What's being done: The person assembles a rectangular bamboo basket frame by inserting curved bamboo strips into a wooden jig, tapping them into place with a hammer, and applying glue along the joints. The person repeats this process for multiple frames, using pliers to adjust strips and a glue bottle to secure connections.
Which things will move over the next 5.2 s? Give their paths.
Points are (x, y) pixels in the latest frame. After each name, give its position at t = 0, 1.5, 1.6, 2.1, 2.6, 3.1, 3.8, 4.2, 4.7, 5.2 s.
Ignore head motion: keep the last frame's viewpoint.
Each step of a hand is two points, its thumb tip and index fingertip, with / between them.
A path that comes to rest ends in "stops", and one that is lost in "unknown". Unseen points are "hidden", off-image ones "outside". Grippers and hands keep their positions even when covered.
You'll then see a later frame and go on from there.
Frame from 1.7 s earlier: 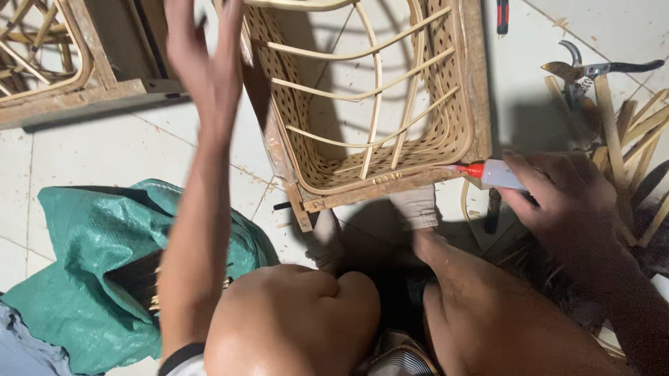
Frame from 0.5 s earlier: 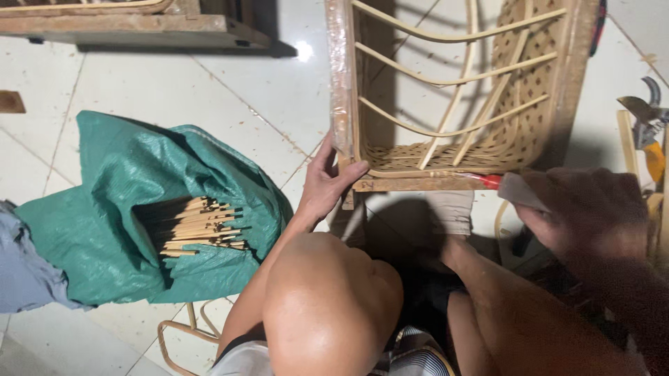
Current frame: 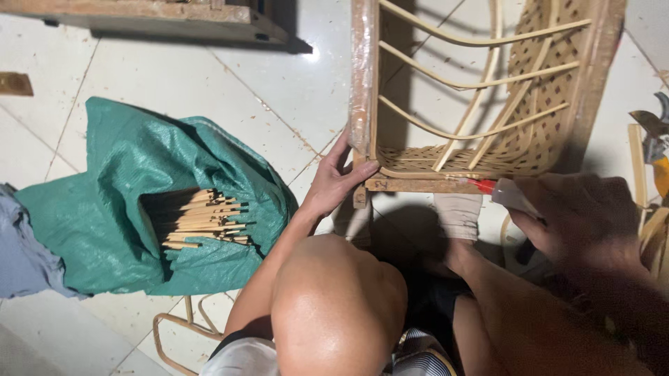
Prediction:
small glue bottle with red nozzle: (508, 193) (431, 102) (408, 96) (380, 97) (383, 15) (377, 12) outside outside outside outside
wooden jig with woven bamboo basket: (476, 71) (483, 53) (480, 52) (469, 54) (467, 50) (472, 43) (480, 29) (476, 34) (472, 29) (468, 29)
left hand: (375, 166)/(357, 120) (370, 168)/(359, 130) (368, 166)/(359, 132) (368, 164)/(360, 133) (365, 162)/(358, 132) (365, 159)/(359, 129) (365, 163)/(360, 134) (364, 163)/(360, 134) (360, 161)/(354, 130) (358, 160)/(353, 129)
right hand: (512, 216)/(506, 186) (450, 102)/(431, 78) (430, 91)/(405, 70) (393, 86)/(373, 73) outside outside outside outside outside outside

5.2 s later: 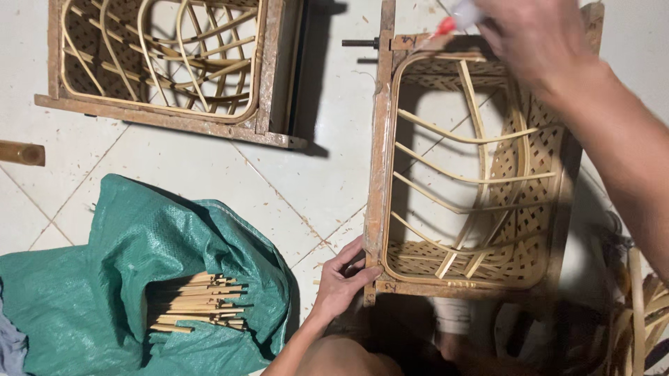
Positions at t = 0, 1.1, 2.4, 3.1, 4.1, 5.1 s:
small glue bottle with red nozzle: (465, 15) (512, 58) (603, 74) (625, 113) (587, 150) (623, 96)
wooden jig with woven bamboo basket: (476, 172) (473, 177) (464, 176) (464, 171) (456, 171) (448, 175)
left hand: (376, 270)/(371, 238) (375, 273)/(370, 240) (373, 271)/(370, 240) (365, 264)/(360, 237) (351, 261)/(348, 241) (361, 268)/(356, 242)
right hand: (475, 21)/(469, 3) (518, 67)/(522, 50) (597, 83)/(614, 65) (610, 129)/(617, 118) (593, 149)/(567, 154) (627, 115)/(644, 87)

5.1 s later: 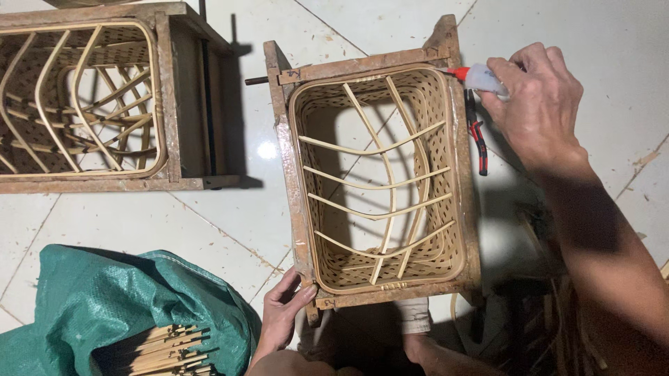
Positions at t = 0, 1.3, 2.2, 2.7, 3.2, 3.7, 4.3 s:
small glue bottle with red nozzle: (482, 79) (471, 215) (483, 294) (487, 292) (486, 291) (479, 296) (453, 288)
wooden jig with woven bamboo basket: (374, 180) (362, 169) (363, 167) (374, 177) (379, 185) (381, 179) (388, 179)
left hand: (311, 291)/(304, 266) (302, 287)/(297, 266) (298, 286)/(291, 263) (303, 283)/(294, 262) (323, 292)/(300, 256) stops
right hand: (492, 95)/(494, 68) (474, 210)/(463, 220) (481, 295)/(476, 292) (484, 298)/(477, 288) (489, 301)/(494, 280) (485, 309)/(486, 289) (465, 299)/(458, 280)

